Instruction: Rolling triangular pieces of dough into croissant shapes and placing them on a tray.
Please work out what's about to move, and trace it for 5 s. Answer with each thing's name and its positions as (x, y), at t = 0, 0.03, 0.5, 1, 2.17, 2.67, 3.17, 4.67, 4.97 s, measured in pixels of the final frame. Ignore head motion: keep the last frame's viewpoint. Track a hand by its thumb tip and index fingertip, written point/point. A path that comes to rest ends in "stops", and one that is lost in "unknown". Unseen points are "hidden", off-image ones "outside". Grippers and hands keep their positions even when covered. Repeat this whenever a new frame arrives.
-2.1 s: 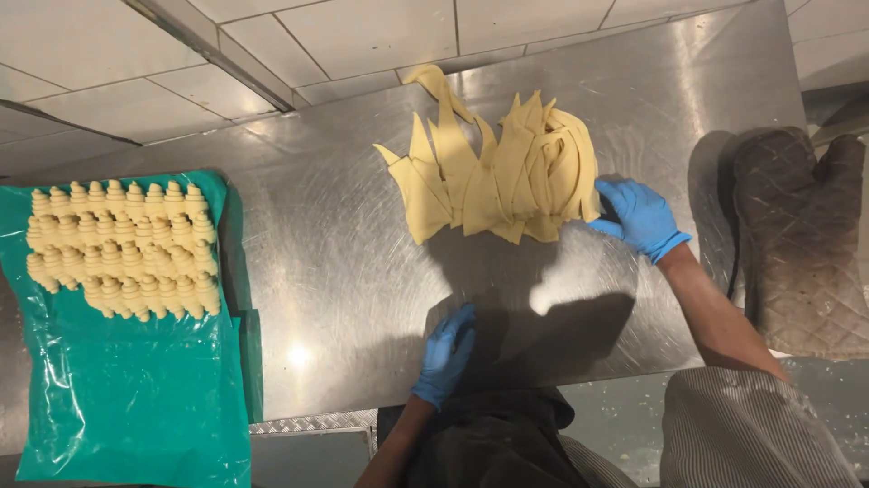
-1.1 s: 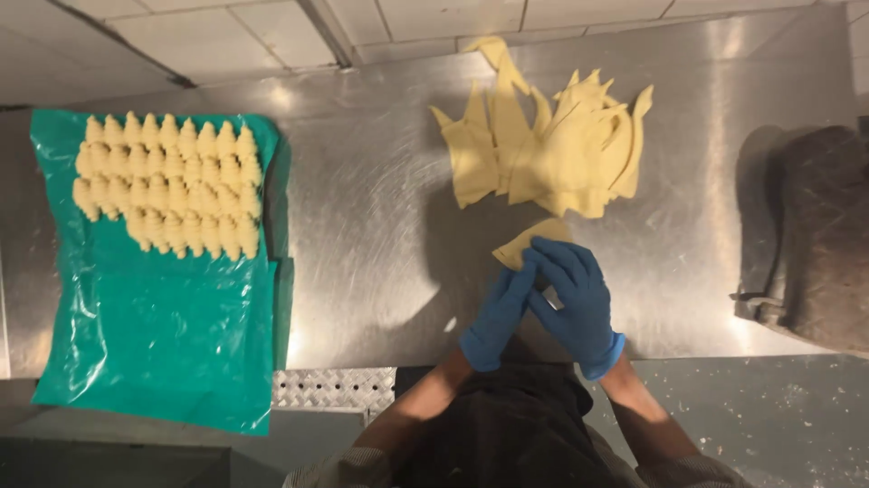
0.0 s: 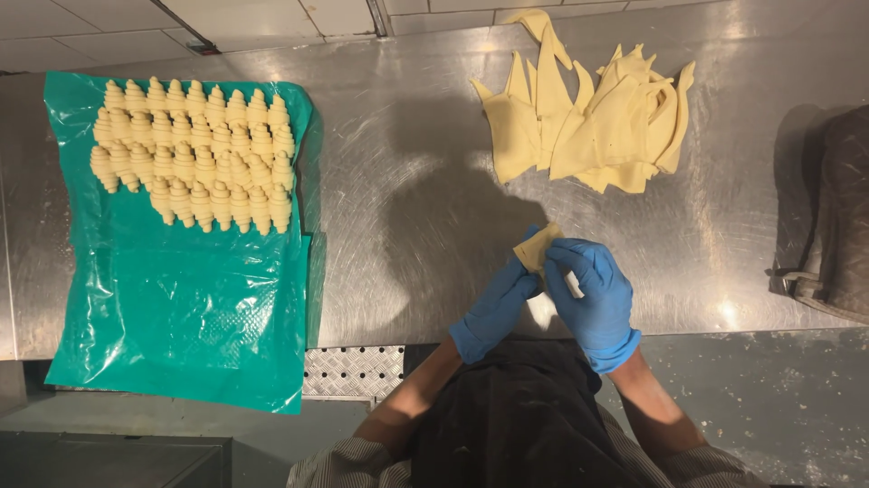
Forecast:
triangular piece of dough: (535, 249) (535, 248) (539, 246) (539, 250) (561, 245) (534, 247) (476, 261) (457, 225) (455, 228)
triangular piece of dough: hidden hidden hidden (550, 262) hidden (712, 98) stops
left hand: (533, 278)/(544, 250) (533, 279)/(544, 252) (531, 274)/(542, 243) (530, 257)/(541, 248) (560, 256)/(560, 246) (531, 280)/(529, 264) (490, 304)/(487, 294) (515, 316)/(488, 276) (514, 320)/(486, 274)
right hand: (546, 270)/(551, 250) (545, 270)/(551, 250) (550, 264)/(557, 251) (567, 255)/(570, 242) unknown

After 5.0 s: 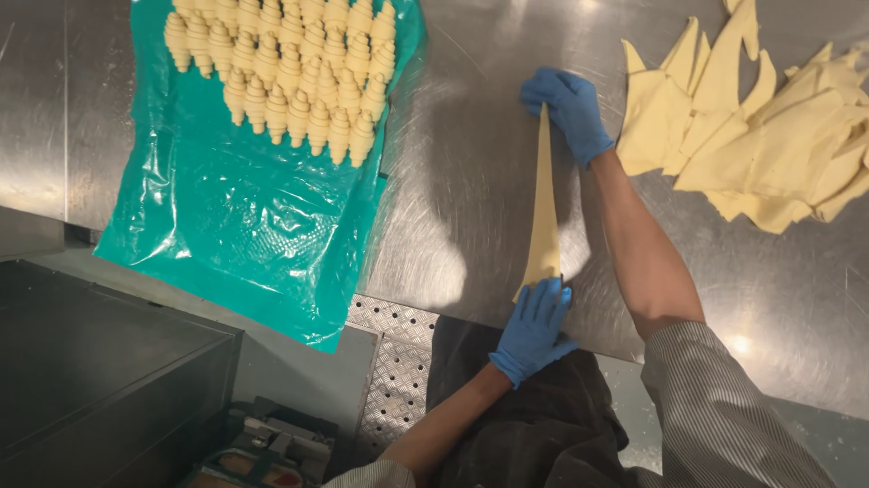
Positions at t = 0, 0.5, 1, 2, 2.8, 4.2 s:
triangular piece of dough: (543, 228) (544, 229) (542, 231) (543, 226) (544, 232) (566, 252)
left hand: (574, 342)/(561, 287) (563, 336)/(524, 278) (544, 345)/(526, 296) (558, 351)/(539, 281) (535, 274)/(540, 255) (548, 252)/(557, 234)
right hand: (549, 78)/(538, 74) (551, 320)/(567, 283) (552, 325)/(557, 293) (537, 320)/(545, 286) (551, 277)/(552, 259) (578, 266)/(571, 204)

